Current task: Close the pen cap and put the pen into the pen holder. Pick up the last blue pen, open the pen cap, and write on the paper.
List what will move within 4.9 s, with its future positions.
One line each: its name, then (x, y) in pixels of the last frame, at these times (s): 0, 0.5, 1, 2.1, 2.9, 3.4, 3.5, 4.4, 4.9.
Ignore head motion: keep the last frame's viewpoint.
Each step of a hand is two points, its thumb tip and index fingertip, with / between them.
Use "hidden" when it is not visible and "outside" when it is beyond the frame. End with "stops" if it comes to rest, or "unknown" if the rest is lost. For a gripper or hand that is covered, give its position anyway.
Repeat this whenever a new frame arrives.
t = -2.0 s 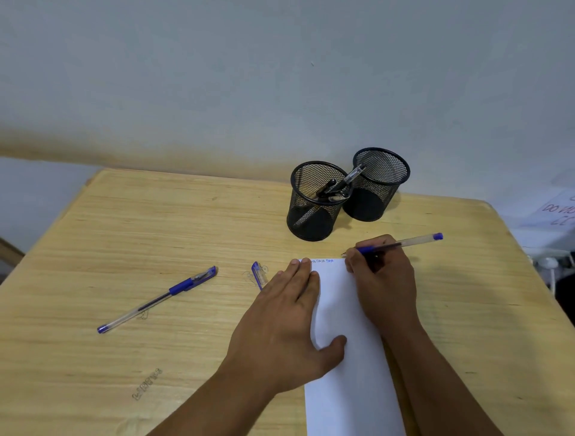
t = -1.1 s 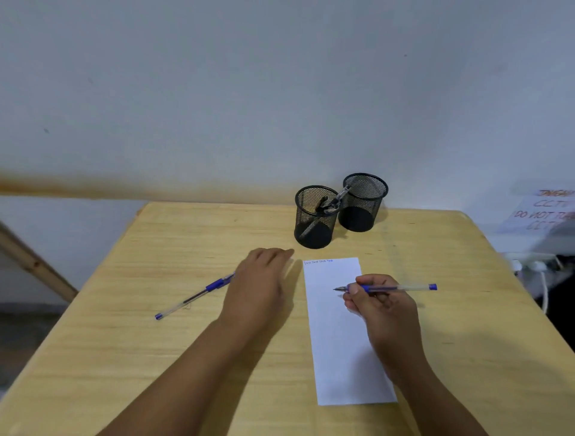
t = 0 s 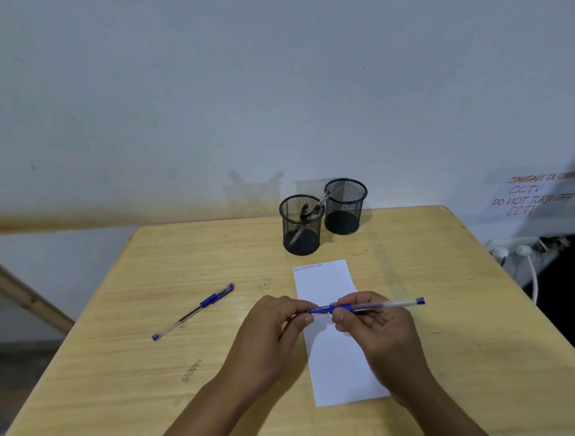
blue pen: (372, 307) (372, 308) (408, 203) (373, 202) (361, 211) stops
blue pen cap: (321, 310) (327, 313) (389, 240) (396, 191) (382, 198) stops
blue pen: (194, 311) (194, 311) (194, 311) (194, 311) (194, 311) (194, 311) (194, 311) (193, 328) (237, 300)
blue pen cap: (226, 290) (226, 290) (226, 290) (226, 290) (226, 290) (226, 290) (226, 290) (210, 299) (216, 279)
black mesh pen holder: (344, 207) (344, 207) (344, 207) (357, 208) (354, 216) stops
left hand: (308, 313)/(321, 308) (314, 313)/(327, 315) (362, 231)/(362, 230) (378, 221)/(344, 211) (329, 253)/(326, 241) (232, 276)/(235, 267) (231, 280)/(235, 270) (215, 288)/(216, 293) (209, 273)/(211, 276)
right hand: (336, 313)/(337, 308) (338, 317)/(339, 310) (400, 215)/(393, 207) (375, 189)/(380, 194) (381, 227)/(376, 223) (257, 303)/(241, 301) (235, 321)/(215, 314) (185, 334)/(196, 328) (239, 312)/(240, 308)

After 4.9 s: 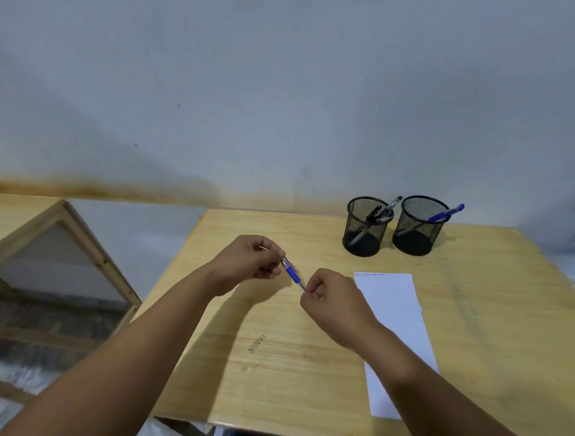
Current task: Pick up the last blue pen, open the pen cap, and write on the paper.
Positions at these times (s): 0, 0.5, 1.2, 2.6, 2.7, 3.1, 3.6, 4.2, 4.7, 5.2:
blue pen: (303, 286) (372, 310) (395, 322) (428, 307) (443, 296) (432, 265) (432, 268) (427, 264) stops
blue pen cap: (286, 263) (342, 293) (358, 304) (322, 281) stops
left hand: (280, 256)/(281, 260) (335, 288)/(332, 291) (354, 305)/(361, 303) (394, 310)/(375, 264) (397, 313)/(373, 263) (400, 316)/(369, 264) (402, 317)/(370, 261) stops
right hand: (307, 297)/(307, 294) (361, 307)/(360, 310) (368, 311)/(370, 316) (424, 292)/(415, 278) (428, 291)/(423, 274) (406, 260)/(401, 260) (402, 270)/(403, 266) (395, 268)/(404, 269) stops

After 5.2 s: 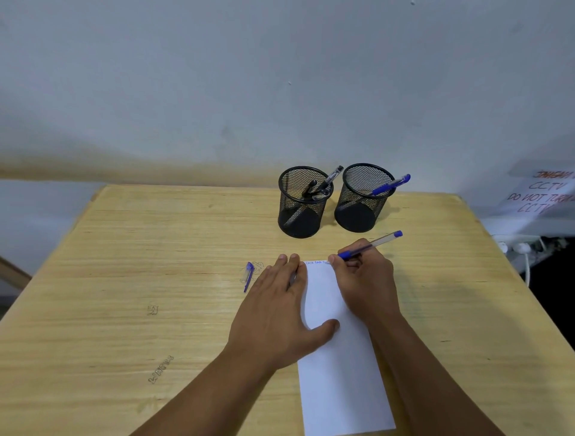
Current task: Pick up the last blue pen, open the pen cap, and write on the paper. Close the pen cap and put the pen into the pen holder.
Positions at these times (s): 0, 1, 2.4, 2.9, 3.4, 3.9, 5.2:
blue pen: (367, 247) (370, 245) (397, 263) (387, 285) (381, 290) (370, 293) (405, 188)
blue pen cap: (249, 275) (249, 275) hidden (257, 279) (286, 284) (314, 299) (435, 194)
left hand: (339, 316)/(305, 247) (337, 316)/(305, 247) (304, 274)/(296, 235) (242, 274)/(265, 269) (274, 298)/(280, 286) (303, 311)/(307, 300) (392, 213)/(340, 195)
right hand: (332, 254)/(340, 253) (336, 254)/(345, 253) (359, 260)/(359, 256) (350, 286)/(349, 280) (339, 296)/(345, 291) (333, 304)/(341, 295) (435, 192)/(414, 189)

